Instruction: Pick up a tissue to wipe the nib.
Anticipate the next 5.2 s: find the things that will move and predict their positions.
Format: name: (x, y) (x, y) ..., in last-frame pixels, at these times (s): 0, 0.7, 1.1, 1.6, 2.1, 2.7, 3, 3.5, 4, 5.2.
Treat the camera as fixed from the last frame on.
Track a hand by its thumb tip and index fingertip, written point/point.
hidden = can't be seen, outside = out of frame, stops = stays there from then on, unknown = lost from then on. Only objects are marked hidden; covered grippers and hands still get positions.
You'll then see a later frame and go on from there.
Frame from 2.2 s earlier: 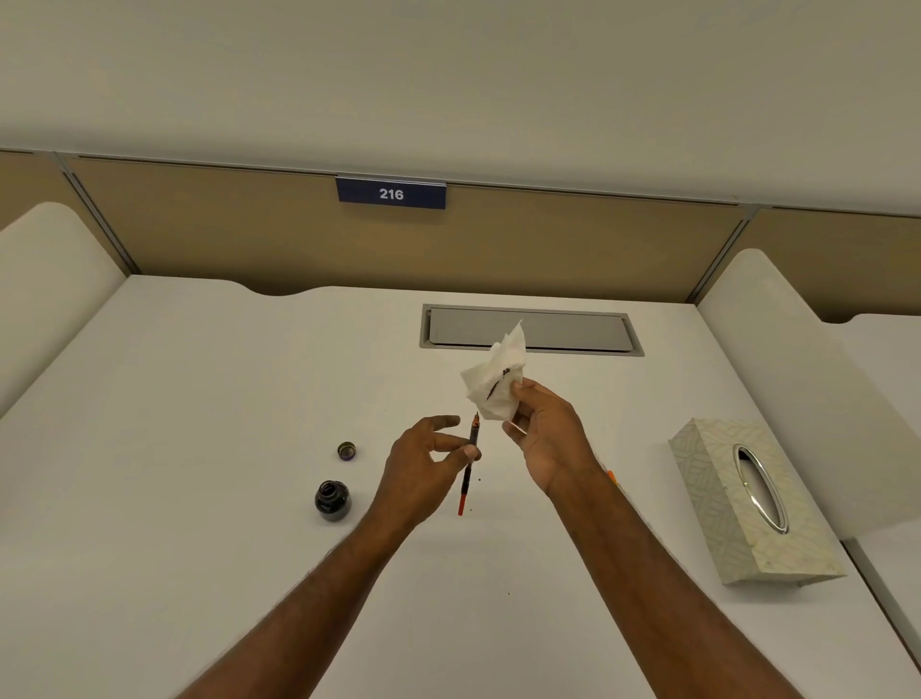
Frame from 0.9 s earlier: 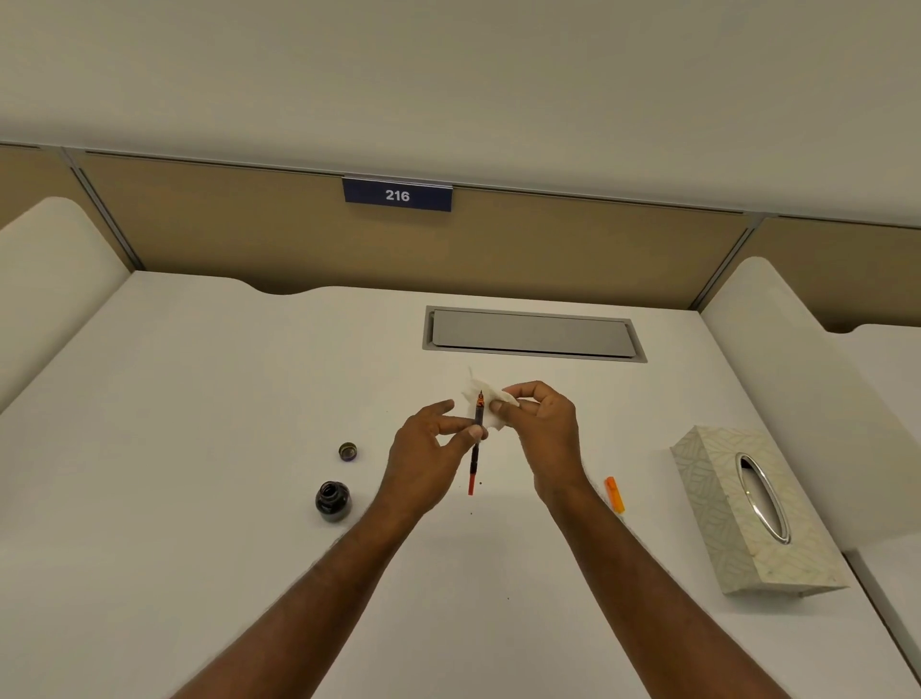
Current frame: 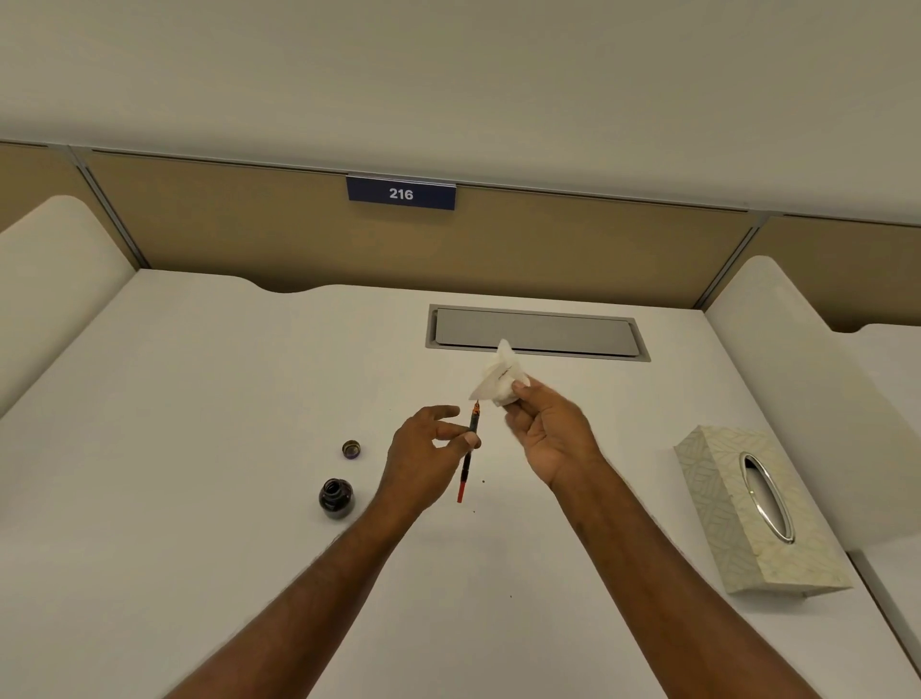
crumpled white tissue: (499, 376) (470, 389) (483, 381) (475, 408) (462, 403) (465, 399) (463, 396) (463, 394) (467, 388) (471, 422)
left hand: (472, 432)/(478, 436) (473, 415)/(477, 417) (478, 438)/(489, 444) (472, 433)/(479, 438) (468, 430)/(474, 435) (471, 439)/(486, 441) (468, 430)/(471, 426) (465, 436)/(479, 437) (469, 427)/(481, 430) (464, 430)/(474, 426)
right hand: (514, 383)/(510, 372) (492, 408)/(468, 393) (519, 388)/(502, 364) (500, 404)/(482, 395) (478, 408)/(472, 395) (467, 409)/(473, 395) (465, 404)/(488, 399) (465, 399)/(482, 395) (471, 392)/(494, 392) (476, 412)/(466, 407)

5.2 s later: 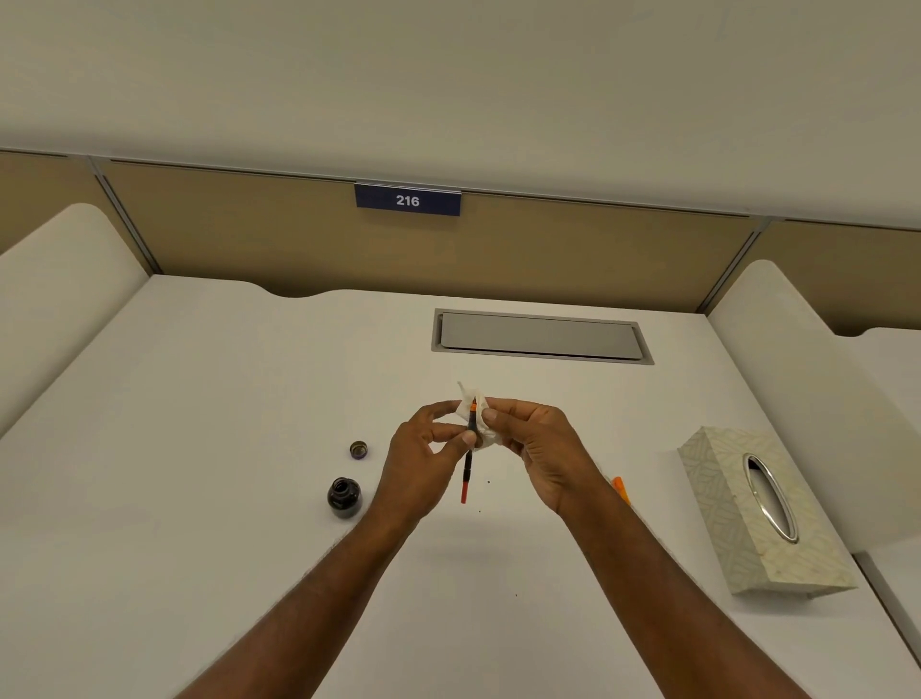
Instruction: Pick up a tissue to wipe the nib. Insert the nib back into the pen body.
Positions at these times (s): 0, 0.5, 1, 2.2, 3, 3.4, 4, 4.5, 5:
crumpled white tissue: (478, 419) (472, 412) (475, 418) (509, 395) (484, 405) (493, 411) (579, 438) (600, 454) (601, 455)
black and orange pen nib section: (468, 453) (464, 461) (469, 459) (465, 439) (475, 429) (482, 430) (568, 454) (590, 469) (592, 471)
left hand: (470, 427)/(480, 424) (469, 428)/(468, 420) (476, 435)/(492, 435) (464, 420)/(478, 421) (471, 414)/(481, 404) (481, 414)/(487, 407) (568, 439)/(570, 432) (591, 454)/(592, 449) (592, 456)/(593, 451)
right hand: (483, 410)/(473, 405) (468, 397)/(467, 394) (476, 399)/(467, 406) (527, 395)/(514, 395) (491, 416)/(487, 405) (531, 412)/(526, 402) (630, 503)/(635, 497) (617, 542)/(639, 536) (623, 536)/(633, 534)

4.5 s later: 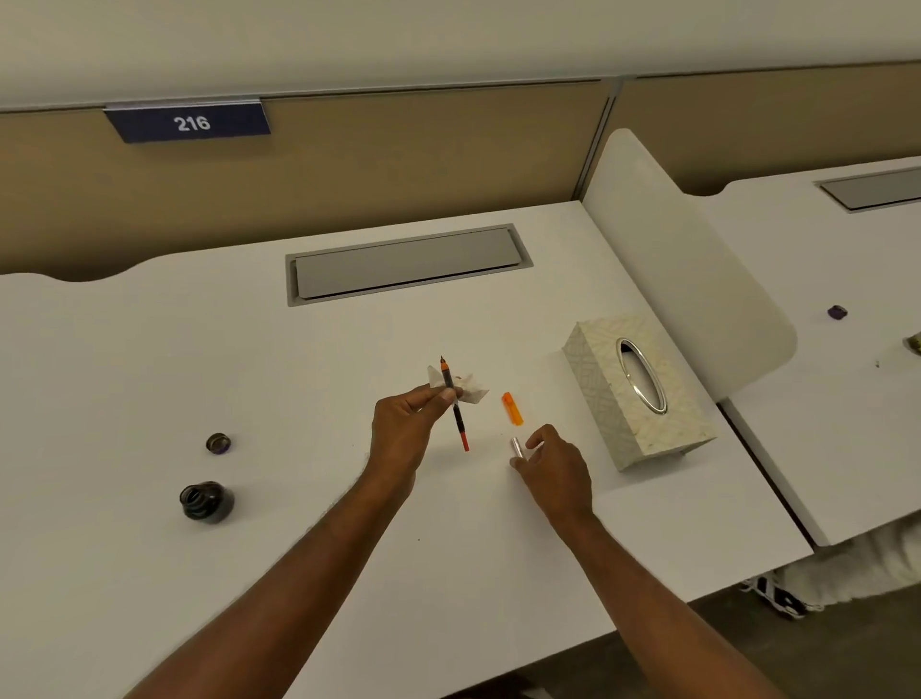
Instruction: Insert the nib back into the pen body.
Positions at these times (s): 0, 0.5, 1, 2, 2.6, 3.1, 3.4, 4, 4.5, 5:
crumpled white tissue: (462, 386) (464, 387) (446, 373) (404, 383) (406, 374) (399, 371) (401, 365) (390, 361) (381, 345) (381, 335)
black and orange pen nib section: (455, 405) (457, 406) (440, 393) (399, 403) (390, 367) (379, 362) (384, 358) (375, 349) (364, 336) (363, 322)
translucent pen barrel: (520, 451) (518, 449) (466, 470) (417, 471) (406, 435) (402, 421) (404, 421) (384, 409) (381, 397) (381, 381)
left hand: (451, 389)/(455, 383) (453, 391)/(457, 384) (434, 374)/(437, 366) (394, 382)/(402, 372) (395, 378)/(410, 373) (385, 376)/(400, 370) (388, 371)/(402, 366) (376, 364)/(390, 358) (368, 347)/(381, 343) (366, 336)/(379, 330)
right hand: (508, 459)/(527, 448) (514, 452)/(523, 447) (458, 457)/(462, 454) (417, 446)/(417, 440) (413, 408)/(403, 415) (399, 399)/(390, 400) (393, 398)/(397, 401) (379, 392)/(382, 395) (376, 382)/(385, 379) (382, 365)/(374, 372)

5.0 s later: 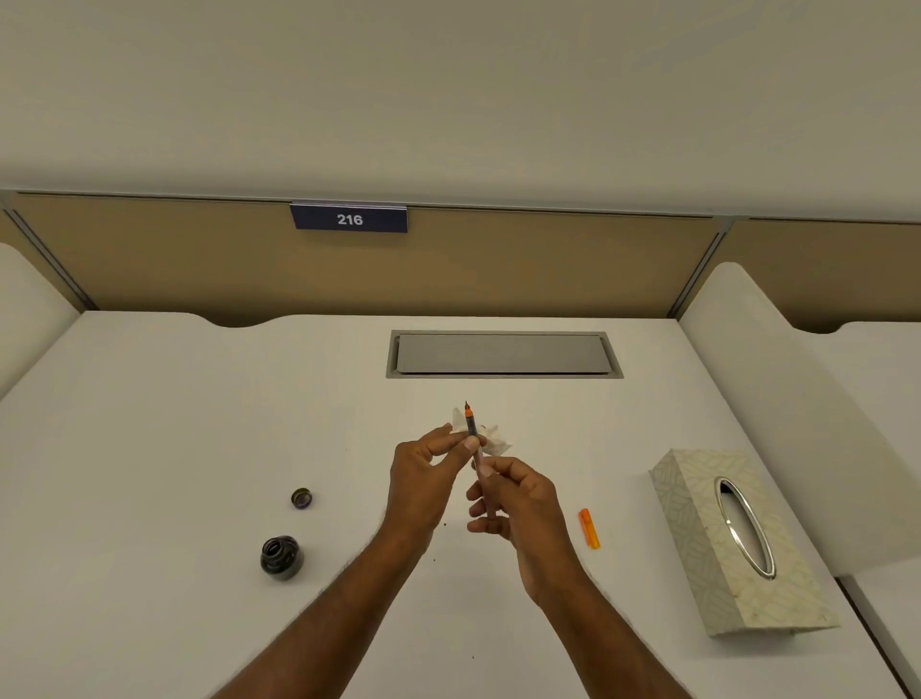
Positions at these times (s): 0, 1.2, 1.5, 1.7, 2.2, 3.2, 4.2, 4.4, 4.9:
crumpled white tissue: (485, 435) (479, 416) (473, 423) (471, 424) (466, 430) (464, 426) (462, 434) (452, 436) (465, 450)
black and orange pen nib section: (471, 419) (462, 399) (457, 406) (452, 407) (448, 412) (446, 411) (441, 418) (434, 421) (452, 437)
translucent pen barrel: (485, 486) (475, 464) (468, 472) (462, 476) (456, 479) (454, 482) (446, 495) (442, 488) (468, 501)
left hand: (472, 434)/(483, 429) (461, 414)/(473, 410) (455, 422)/(467, 418) (447, 422)/(464, 421) (452, 426)/(458, 423) (449, 423)/(462, 422) (448, 429)/(455, 423) (442, 434)/(445, 427) (463, 450)/(462, 441)
right hand: (480, 464)/(470, 469) (477, 444)/(453, 455) (462, 455)/(450, 461) (468, 450)/(440, 465) (449, 464)/(445, 467) (462, 459)/(428, 472) (448, 469)/(429, 473) (448, 474)/(445, 468) (467, 486)/(475, 487)

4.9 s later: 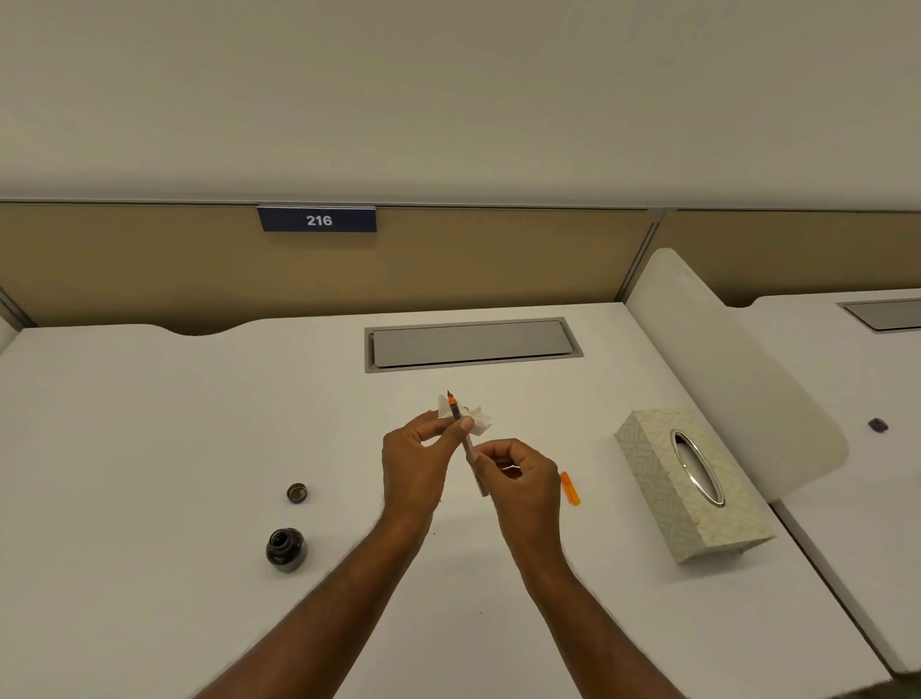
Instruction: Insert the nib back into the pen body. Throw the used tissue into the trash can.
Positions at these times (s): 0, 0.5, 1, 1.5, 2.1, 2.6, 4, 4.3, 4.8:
crumpled white tissue: (468, 417) (474, 448) (488, 465) (482, 466) (481, 460) (480, 459) (487, 464) (511, 486) (464, 487)
black and orange pen nib section: (455, 406) (522, 431) (549, 498) (545, 504) stops
translucent pen barrel: (475, 461) (533, 466) (558, 525) (557, 528) (556, 528) (556, 530) (562, 546) stops
left hand: (467, 416)/(463, 410) (463, 440)/(478, 445) (468, 459)/(487, 463) (461, 461)/(480, 464) (458, 453)/(478, 457) (456, 451)/(476, 455) (463, 455)/(482, 462) (496, 475)/(504, 463) (440, 477)/(440, 463)
right hand: (472, 448)/(480, 449) (538, 474)/(539, 477) (562, 532)/(561, 541) (561, 536)/(562, 543) (561, 533)/(563, 546) (566, 532)/(566, 548) (573, 518)/(566, 523) (529, 471)/(516, 471) (467, 482)/(458, 475)

